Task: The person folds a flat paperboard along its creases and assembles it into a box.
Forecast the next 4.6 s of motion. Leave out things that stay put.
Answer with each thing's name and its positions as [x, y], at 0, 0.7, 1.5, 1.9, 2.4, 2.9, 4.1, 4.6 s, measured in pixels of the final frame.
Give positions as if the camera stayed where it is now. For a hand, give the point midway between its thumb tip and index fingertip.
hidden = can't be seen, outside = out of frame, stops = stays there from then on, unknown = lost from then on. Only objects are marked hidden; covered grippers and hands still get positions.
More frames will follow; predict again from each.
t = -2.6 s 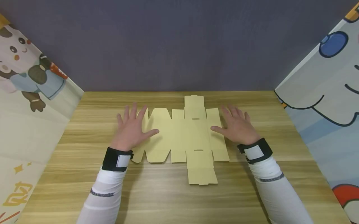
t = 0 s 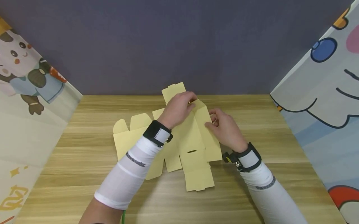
yellow paperboard box: [178, 140] [175, 138] [179, 132] [178, 131] [178, 131] [180, 133] [189, 144] [190, 145]
left hand: [198, 102] [201, 114] [166, 103] [166, 110] [168, 115] [171, 117] [174, 133] [159, 129]
right hand: [209, 118] [208, 118] [213, 116] [214, 115] [215, 114] [205, 103] [189, 121] [189, 123]

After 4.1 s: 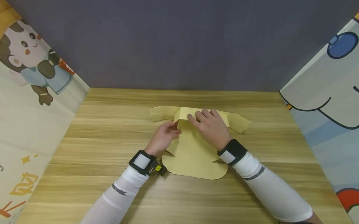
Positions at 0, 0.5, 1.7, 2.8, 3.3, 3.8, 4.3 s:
yellow paperboard box: [195, 141] [196, 142] [196, 142] [196, 144] [194, 144] [188, 145] [184, 148]
left hand: [180, 129] [165, 124] [170, 126] [182, 130] [180, 125] [178, 126] [178, 121]
right hand: [195, 116] [196, 119] [196, 117] [195, 118] [192, 123] [188, 125] [186, 125]

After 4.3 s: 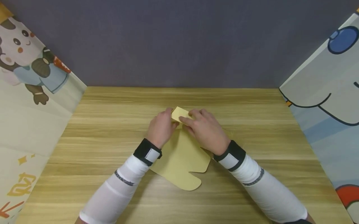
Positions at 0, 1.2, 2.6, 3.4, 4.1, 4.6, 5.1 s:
yellow paperboard box: [182, 146] [177, 147] [183, 123] [200, 112] [198, 118] stops
left hand: [176, 119] [172, 114] [165, 100] [172, 109] [174, 116] stops
right hand: [184, 124] [185, 126] [198, 123] [211, 90] [200, 102] [200, 108] [197, 97]

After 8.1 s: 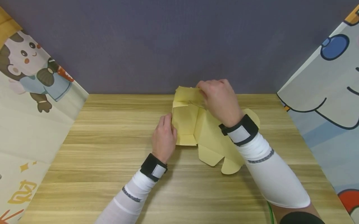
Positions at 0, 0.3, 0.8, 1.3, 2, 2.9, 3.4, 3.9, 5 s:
left hand: [172, 120] [171, 119] [170, 117] [171, 119] [173, 118] [177, 119] [179, 121] [178, 121] [182, 109]
right hand: [201, 89] [200, 94] [196, 105] [196, 116] [194, 109] [198, 104] [198, 103] [195, 102] [195, 106]

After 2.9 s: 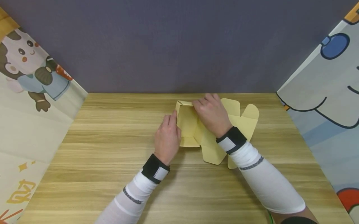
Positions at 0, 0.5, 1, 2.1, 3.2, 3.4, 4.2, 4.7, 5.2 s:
yellow paperboard box: [204, 129] [205, 131] [204, 131] [202, 130] [192, 102] [191, 102] [187, 110] [186, 116] [186, 118]
left hand: [177, 118] [179, 120] [178, 120] [182, 108] [159, 110] [160, 112] [169, 122] [167, 125] [168, 127]
right hand: [198, 103] [198, 102] [195, 101] [195, 105] [201, 131] [198, 127] [206, 122] [205, 126] [204, 130]

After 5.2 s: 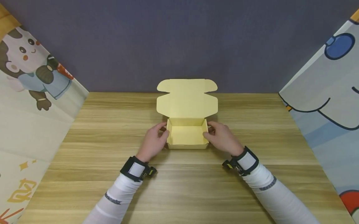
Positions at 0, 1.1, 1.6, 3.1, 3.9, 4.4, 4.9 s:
left hand: [169, 127] [167, 123] [164, 106] [163, 106] [169, 107] [171, 111] [170, 116]
right hand: [206, 130] [206, 130] [206, 129] [215, 103] [210, 102] [209, 106] [208, 115]

